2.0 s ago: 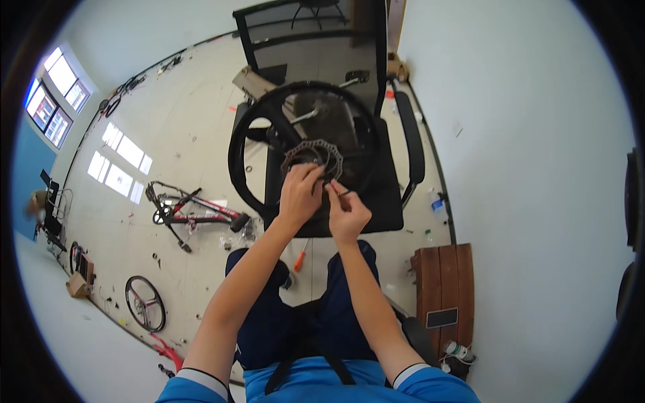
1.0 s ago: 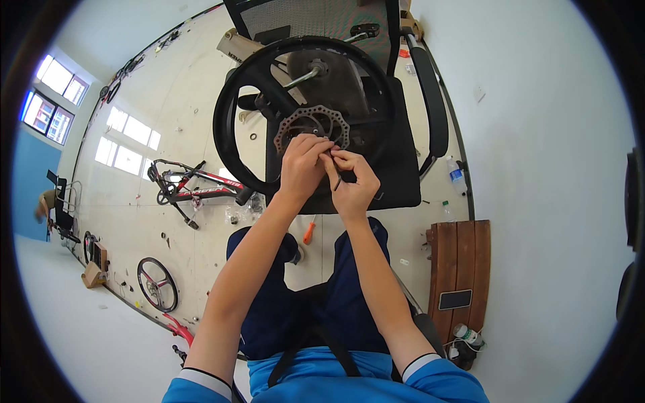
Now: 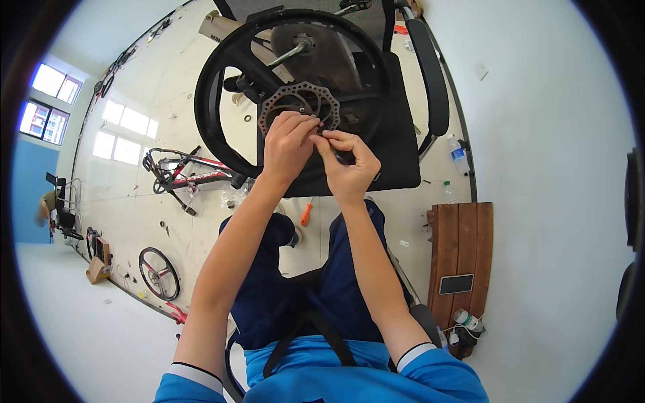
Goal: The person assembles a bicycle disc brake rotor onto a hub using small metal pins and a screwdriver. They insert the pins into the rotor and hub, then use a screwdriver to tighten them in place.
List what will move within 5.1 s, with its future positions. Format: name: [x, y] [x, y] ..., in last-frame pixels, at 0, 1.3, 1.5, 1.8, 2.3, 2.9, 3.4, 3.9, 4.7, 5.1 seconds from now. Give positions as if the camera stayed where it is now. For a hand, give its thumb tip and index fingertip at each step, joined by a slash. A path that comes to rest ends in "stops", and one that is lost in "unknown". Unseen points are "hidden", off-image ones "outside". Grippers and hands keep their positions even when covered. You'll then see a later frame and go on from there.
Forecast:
black L-shaped hex key: [331, 147] [316, 152] [318, 153] [325, 149] [335, 154] [319, 154] [317, 140] [334, 132] [342, 122] [338, 119]
left hand: [311, 129]/[316, 119] [310, 136]/[315, 122] [311, 137]/[315, 121] [311, 136]/[322, 119] [309, 138]/[313, 117] [313, 137]/[315, 130] [298, 140]/[297, 129] [267, 218]/[267, 212] [280, 219]/[281, 214] [278, 216]/[279, 211]
right hand: [318, 139]/[327, 136] [318, 144]/[319, 131] [313, 148]/[317, 139] [309, 147]/[327, 139] [325, 153]/[330, 150] [306, 162]/[329, 173] [325, 150]/[339, 160] [341, 139]/[351, 152] [343, 123]/[362, 125] [340, 119]/[353, 143]

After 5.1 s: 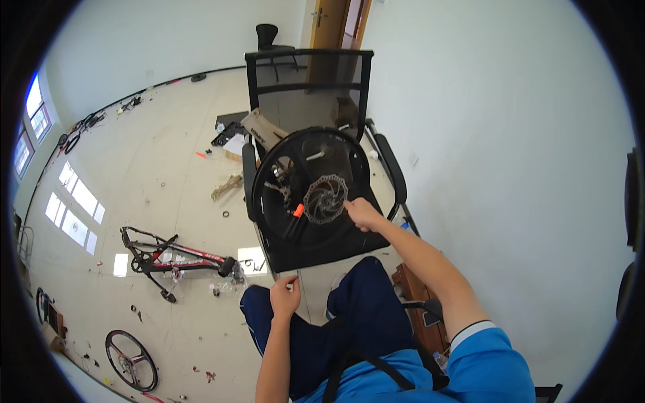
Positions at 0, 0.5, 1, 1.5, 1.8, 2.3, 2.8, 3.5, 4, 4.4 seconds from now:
black L-shaped hex key: [341, 203] [341, 200] [342, 201] [345, 205] [340, 202] [334, 198] [333, 199] [330, 203] [340, 218] [329, 228]
left hand: [297, 280]/[296, 277] [297, 279]/[296, 275] [297, 280]/[296, 277] [333, 245]/[339, 246] [346, 208]/[364, 212] [352, 214]/[361, 221] [345, 209]/[353, 219] [345, 215]/[352, 223] [347, 225]/[354, 236] [333, 235]/[342, 246]
right hand: [343, 202]/[350, 218] [348, 207]/[352, 205] [345, 201]/[351, 204] [347, 206]/[350, 208] [339, 202]/[344, 205] [331, 196]/[336, 195] [329, 196]/[334, 206] [325, 200]/[332, 210] [334, 208]/[326, 214] [323, 218]/[316, 223]

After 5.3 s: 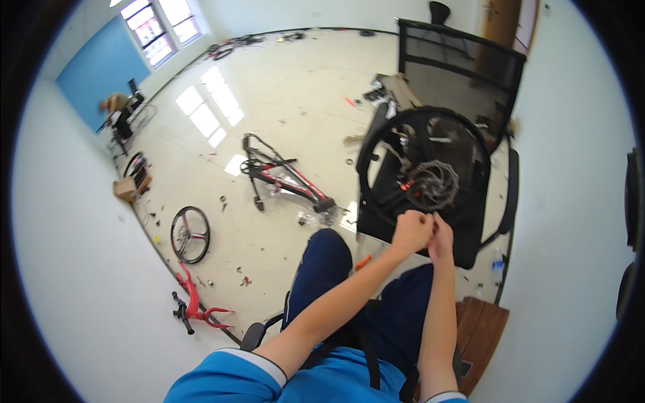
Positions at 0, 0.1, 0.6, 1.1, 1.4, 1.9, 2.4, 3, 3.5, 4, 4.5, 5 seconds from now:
black L-shaped hex key: hidden hidden hidden [430, 226] [426, 222] [433, 210] [424, 211] [429, 210] [430, 214] [428, 216] [424, 213] [423, 212]
left hand: [430, 215]/[426, 227] [432, 216]/[430, 230] [432, 220]/[429, 226] [433, 211]/[430, 216] [427, 210]/[429, 214] [426, 200]/[433, 204] [421, 198]/[421, 201] [423, 197]/[428, 202] [424, 199]/[427, 200] [423, 198]/[427, 201] [420, 193]/[425, 195] [418, 194]/[423, 197]
right hand: [436, 210]/[425, 215] [442, 221]/[429, 229] [440, 225]/[426, 230] [427, 234]/[432, 230] [423, 226]/[421, 226] [440, 219]/[427, 224] [428, 229]/[431, 217] [429, 224]/[428, 222] [434, 224]/[438, 222] [430, 225]/[434, 221] [425, 223]/[429, 219] [424, 223]/[426, 219]

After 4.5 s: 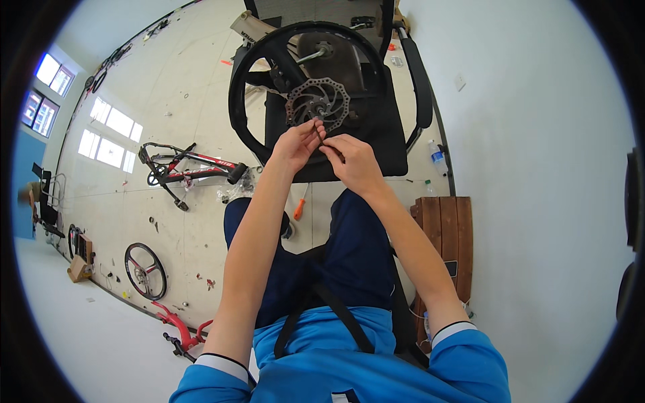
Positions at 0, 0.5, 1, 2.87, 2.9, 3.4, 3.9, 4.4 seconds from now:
black L-shaped hex key: [321, 139] [320, 139] [321, 136] [324, 141] [323, 145] [336, 146] [339, 146] [339, 134]
left hand: [310, 121]/[318, 120] [310, 123]/[317, 123] [311, 121]/[319, 120] [320, 124]/[323, 125] [320, 127]/[323, 127] [331, 127]/[333, 125] [332, 124]/[334, 123] [332, 118]/[334, 119]
right hand: [324, 150]/[326, 144] [322, 151]/[323, 145] [324, 148]/[326, 144] [326, 153]/[335, 159] [324, 158]/[332, 162] [335, 158]/[341, 160] [338, 156]/[343, 158] [340, 140]/[344, 148]

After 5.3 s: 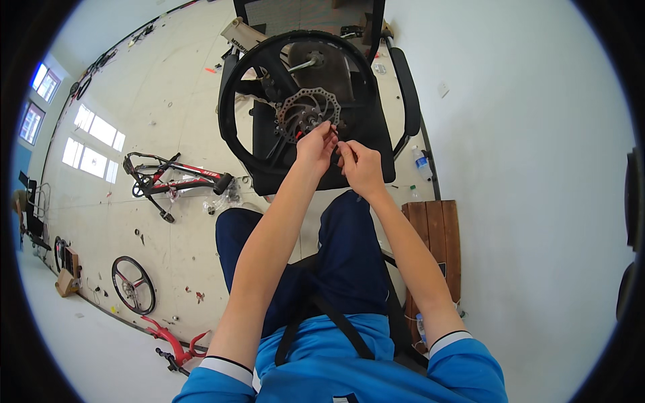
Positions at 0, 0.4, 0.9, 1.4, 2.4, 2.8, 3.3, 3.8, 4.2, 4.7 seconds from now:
black L-shaped hex key: [337, 138] [333, 137] [330, 132] [330, 131] [335, 126] [320, 135] [318, 139] [323, 132] [319, 143] [321, 160]
left hand: [326, 122]/[329, 123] [323, 122]/[328, 122] [321, 118]/[323, 120] [320, 119]/[323, 120] [323, 115]/[326, 116] [311, 119]/[314, 120] [310, 125]/[313, 125] [313, 122]/[316, 123] [311, 124]/[313, 127] [321, 146]/[324, 143]
right hand: [341, 145]/[340, 153] [333, 142]/[335, 155] [332, 140]/[336, 150] [334, 138]/[334, 146] [339, 132]/[348, 142] [316, 143]/[324, 151] [318, 148]/[325, 156] [327, 138]/[331, 150] [321, 150]/[330, 159] [317, 179]/[324, 175]

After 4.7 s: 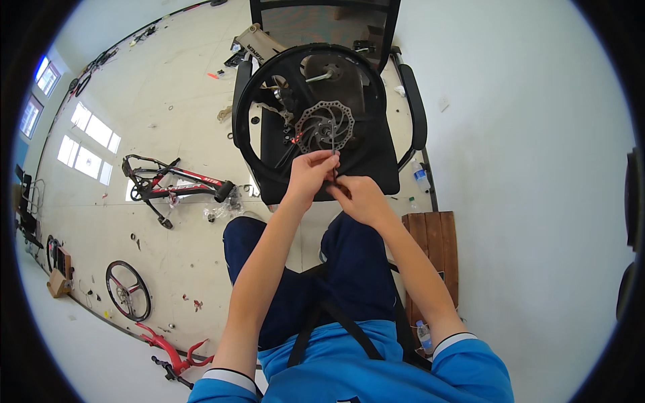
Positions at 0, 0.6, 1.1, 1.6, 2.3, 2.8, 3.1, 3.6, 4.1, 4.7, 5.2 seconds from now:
black L-shaped hex key: [335, 171] [333, 153] [342, 128] [346, 131] [341, 126] [332, 118] [339, 114] [342, 105] [347, 111] [347, 138] [343, 130]
left hand: [335, 158]/[337, 155] [319, 161]/[318, 150] [325, 144]/[324, 136] [328, 148]/[329, 138] [329, 144]/[328, 136] [328, 139]/[327, 133] [327, 141]/[327, 133] [305, 116]/[307, 108] [327, 110]/[321, 115] [325, 109]/[317, 116] [312, 125]/[312, 108]
right hand: [331, 190]/[338, 186] [349, 151]/[356, 146] [357, 122]/[361, 115] [360, 123]/[364, 115] [351, 117]/[356, 109] [338, 103]/[344, 95] [341, 111]/[349, 100] [342, 119]/[351, 95] [339, 126]/[358, 108] [336, 139]/[360, 148] [332, 138]/[359, 139]

